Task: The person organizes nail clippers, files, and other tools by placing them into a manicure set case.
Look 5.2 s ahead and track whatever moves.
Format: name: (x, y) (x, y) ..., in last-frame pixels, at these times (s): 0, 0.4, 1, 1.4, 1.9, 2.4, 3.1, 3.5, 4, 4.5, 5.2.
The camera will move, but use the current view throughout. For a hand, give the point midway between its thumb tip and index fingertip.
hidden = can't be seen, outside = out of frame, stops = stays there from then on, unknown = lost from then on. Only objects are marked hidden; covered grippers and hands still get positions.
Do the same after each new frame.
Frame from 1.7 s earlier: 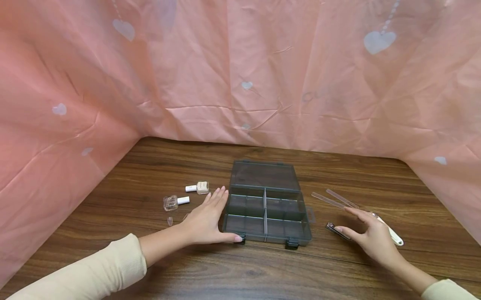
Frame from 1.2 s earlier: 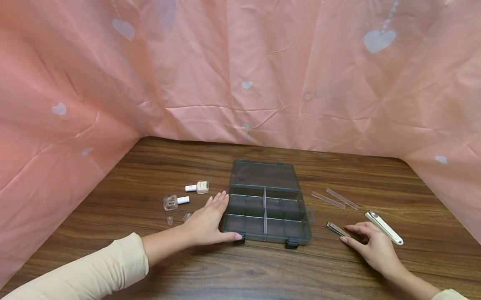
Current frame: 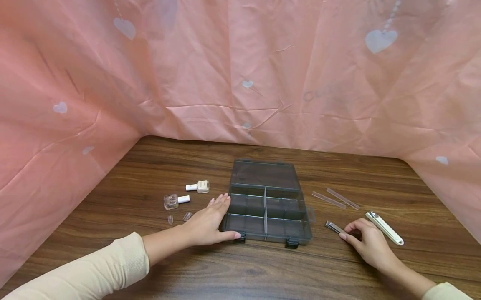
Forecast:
small metal nail clipper: (337, 229) (336, 229) (336, 226) (335, 214) (315, 199) (290, 194) (284, 206) stops
right hand: (347, 235) (347, 235) (349, 231) (346, 218) (327, 203) (300, 196) (291, 201) (292, 199) (301, 193) (323, 199) (363, 207)

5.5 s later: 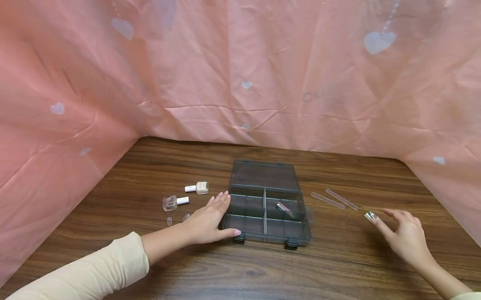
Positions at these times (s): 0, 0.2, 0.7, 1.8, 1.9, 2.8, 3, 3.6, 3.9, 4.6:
large white nail clipper: (372, 217) (372, 217) (384, 228) (383, 224) (382, 222) (361, 201) (350, 198) (318, 193) (302, 193) (292, 197)
right hand: (383, 215) (394, 222) (397, 230) (395, 230) (395, 229) (373, 208) (362, 203) (329, 198) (313, 198) (302, 201)

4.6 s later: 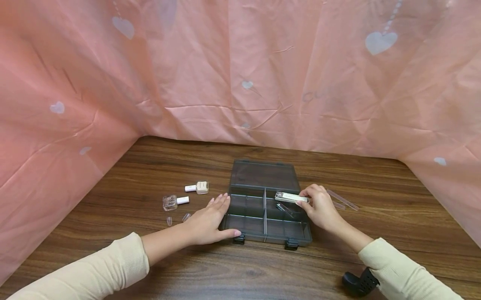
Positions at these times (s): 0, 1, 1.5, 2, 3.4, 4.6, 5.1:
large white nail clipper: (292, 197) (282, 200) stops
clear glass nail file: (328, 200) (328, 200) (328, 200) (328, 200) (327, 201) (326, 195) (326, 187)
right hand: (302, 201) (293, 202) (304, 193) (332, 190) (344, 209) (343, 201) (343, 194)

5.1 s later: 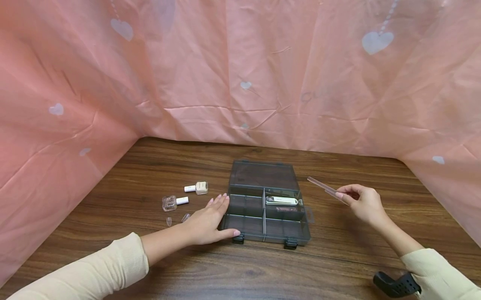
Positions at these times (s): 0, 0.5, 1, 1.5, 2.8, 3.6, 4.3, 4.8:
clear glass nail file: (325, 187) (317, 194) (299, 209) (287, 217) (284, 226) stops
right hand: (342, 193) (336, 201) (319, 216) (306, 222) (311, 205) (350, 193) (355, 204) (357, 207)

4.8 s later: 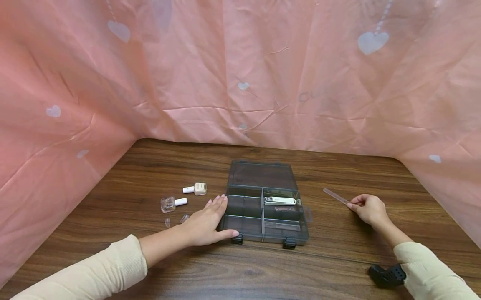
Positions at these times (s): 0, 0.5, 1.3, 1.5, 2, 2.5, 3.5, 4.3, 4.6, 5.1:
clear glass nail file: (340, 198) (340, 198) (334, 194) (330, 194) (322, 196) (312, 202) (283, 228) (281, 232) stops
right hand: (355, 206) (356, 204) (351, 200) (347, 199) (341, 201) (330, 207) (303, 230) (298, 231) (296, 216) (298, 219)

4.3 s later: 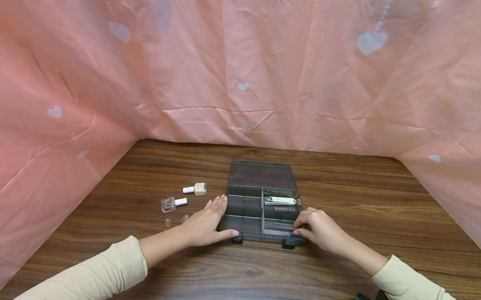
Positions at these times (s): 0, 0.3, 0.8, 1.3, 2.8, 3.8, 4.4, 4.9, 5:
clear nail polish bottle with white cap: (172, 203) (172, 203) (172, 203) (172, 203) (173, 203) (171, 204) (183, 200) (200, 194) (204, 193)
right hand: (298, 232) (296, 216) (297, 219) (299, 219) unknown

